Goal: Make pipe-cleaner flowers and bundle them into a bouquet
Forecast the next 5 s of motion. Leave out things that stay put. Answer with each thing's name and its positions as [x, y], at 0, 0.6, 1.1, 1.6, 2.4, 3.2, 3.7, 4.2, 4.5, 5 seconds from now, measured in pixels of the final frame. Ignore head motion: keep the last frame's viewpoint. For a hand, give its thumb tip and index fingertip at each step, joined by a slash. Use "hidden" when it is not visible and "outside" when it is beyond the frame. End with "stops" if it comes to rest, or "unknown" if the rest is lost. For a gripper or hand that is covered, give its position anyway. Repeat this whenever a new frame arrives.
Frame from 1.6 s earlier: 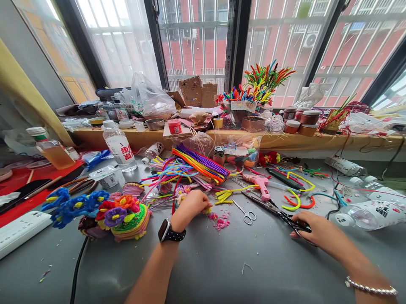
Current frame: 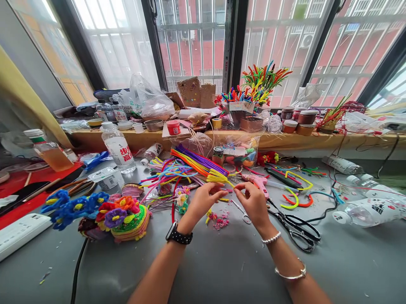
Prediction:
yellow pipe-cleaner flower: [226, 181] [227, 199] [229, 196] [218, 183] [226, 192] [228, 191] [228, 192] [238, 186] [244, 181] [228, 197]
left hand: [227, 192]/[225, 189] [236, 202]/[236, 208] [235, 195]/[235, 199] [221, 182]/[222, 183] [231, 191]/[229, 196] [227, 186]/[224, 184] [225, 186]/[224, 189] [224, 184]/[224, 192] [231, 190]/[232, 195] [224, 186]/[225, 186]
right hand: [237, 189]/[236, 190] [231, 192]/[230, 192] [234, 187]/[235, 190] [234, 187]/[236, 195] [229, 197]/[226, 197] [227, 197]/[231, 202] [227, 198]/[232, 203] [238, 188]/[241, 192] [243, 183]/[245, 187] [228, 201]/[233, 205]

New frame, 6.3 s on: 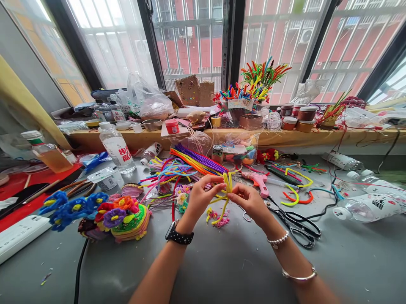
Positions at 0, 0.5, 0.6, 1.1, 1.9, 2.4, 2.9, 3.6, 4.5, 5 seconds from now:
yellow pipe-cleaner flower: [228, 193] [229, 191] [229, 191] [231, 194] [228, 190] [234, 201] [235, 199] [230, 191] [229, 193] [230, 199]
left hand: [224, 186]/[224, 182] [228, 188]/[225, 176] [230, 190]/[232, 186] [231, 191]/[233, 192] [231, 189]/[230, 190] [238, 200]/[237, 204] [238, 199]/[236, 203] [233, 189]/[235, 191] [227, 183]/[231, 191] [227, 188]/[226, 190]
right hand: [228, 195]/[233, 199] [229, 194]/[234, 199] [229, 193]/[233, 198] [235, 186]/[234, 187] [238, 185]/[241, 192] [235, 189]/[236, 193] [235, 187]/[235, 190] [240, 182]/[236, 183] [229, 193]/[230, 194] [228, 200]/[232, 201]

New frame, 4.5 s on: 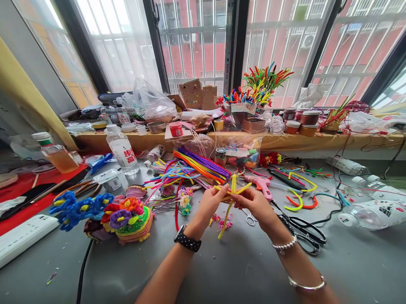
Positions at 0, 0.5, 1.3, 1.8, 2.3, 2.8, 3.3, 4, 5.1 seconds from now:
yellow pipe-cleaner flower: [233, 196] [234, 203] [233, 201] [235, 197] [235, 197] [241, 190] [243, 190] [245, 189] [239, 193]
left hand: [231, 186]/[235, 194] [231, 191]/[230, 193] [230, 192]/[228, 196] [231, 188]/[230, 192] [232, 189]/[229, 194] [229, 193]/[229, 194] [228, 195]/[230, 198] [230, 196]/[232, 202] [218, 180]/[221, 181]
right hand: [233, 196]/[233, 197] [232, 203]/[236, 205] [231, 199]/[231, 205] [236, 195]/[234, 199] [234, 196]/[233, 199] [240, 189]/[241, 194] [243, 188]/[243, 193] [245, 188]/[245, 191] [238, 191]/[238, 196]

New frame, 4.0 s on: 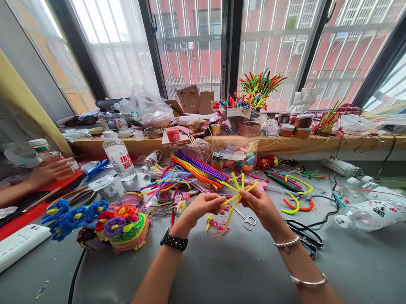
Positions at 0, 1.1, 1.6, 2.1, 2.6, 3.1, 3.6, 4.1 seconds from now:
yellow pipe-cleaner flower: [241, 193] [235, 198] [233, 201] [228, 198] [229, 197] [230, 196] [234, 200] [233, 200]
left hand: [227, 201]/[228, 207] [214, 185]/[217, 186] [231, 204]/[231, 210] [226, 195]/[223, 200] [226, 195]/[226, 194] [230, 201]/[233, 200] [229, 201]/[233, 204] [230, 204]/[236, 205]
right hand: [241, 192]/[241, 196] [234, 196]/[234, 201] [232, 198]/[232, 204] [233, 197]/[232, 205] [231, 198]/[234, 204] [234, 197]/[235, 204] [238, 192]/[241, 200] [238, 193]/[240, 200]

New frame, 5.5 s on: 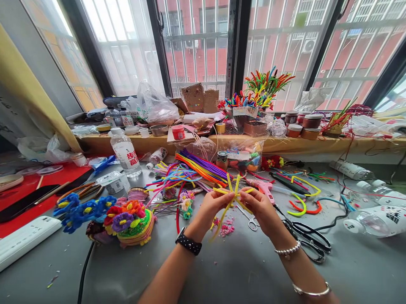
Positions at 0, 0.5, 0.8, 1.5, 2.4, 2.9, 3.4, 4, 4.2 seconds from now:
yellow pipe-cleaner flower: [235, 195] [236, 198] [238, 196] [236, 201] [230, 191] [228, 193] [226, 193] [229, 196] [238, 204]
left hand: [235, 195]/[236, 197] [234, 196]/[237, 202] [232, 197]/[234, 200] [237, 202]/[236, 207] [231, 193]/[235, 196] [231, 191]/[233, 196] [228, 192]/[228, 194] [232, 194]/[232, 198] [241, 205]/[240, 208]
right hand: [241, 194]/[240, 194] [240, 195]/[240, 197] [241, 194]/[242, 195] [238, 197]/[237, 199] [236, 197]/[236, 204] [234, 199]/[237, 208] [233, 197]/[232, 207] [239, 194]/[239, 199] [241, 193]/[238, 194]

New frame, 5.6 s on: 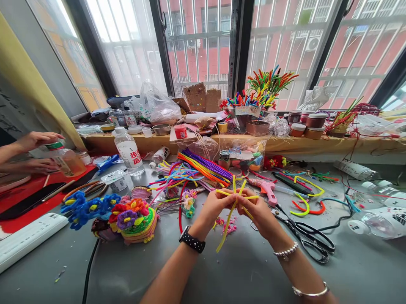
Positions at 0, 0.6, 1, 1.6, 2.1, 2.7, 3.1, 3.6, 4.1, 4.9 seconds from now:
yellow pipe-cleaner flower: [237, 197] [236, 199] [240, 199] [236, 202] [241, 198] [241, 196] [238, 194] [242, 193] [243, 191] [243, 195]
left hand: [239, 195]/[240, 199] [238, 193]/[241, 200] [230, 187]/[234, 196] [229, 192]/[227, 196] [230, 189]/[230, 191] [229, 187]/[233, 195] [237, 194]/[233, 199] [237, 198]/[236, 195] [243, 204]/[239, 200] [232, 189]/[232, 194]
right hand: [238, 196]/[234, 194] [237, 199]/[233, 201] [239, 198]/[238, 203] [236, 204]/[238, 208] [241, 198]/[242, 202] [242, 197]/[242, 201] [241, 194]/[241, 200] [244, 193]/[244, 194] [246, 192]/[246, 194] [243, 196]/[243, 198]

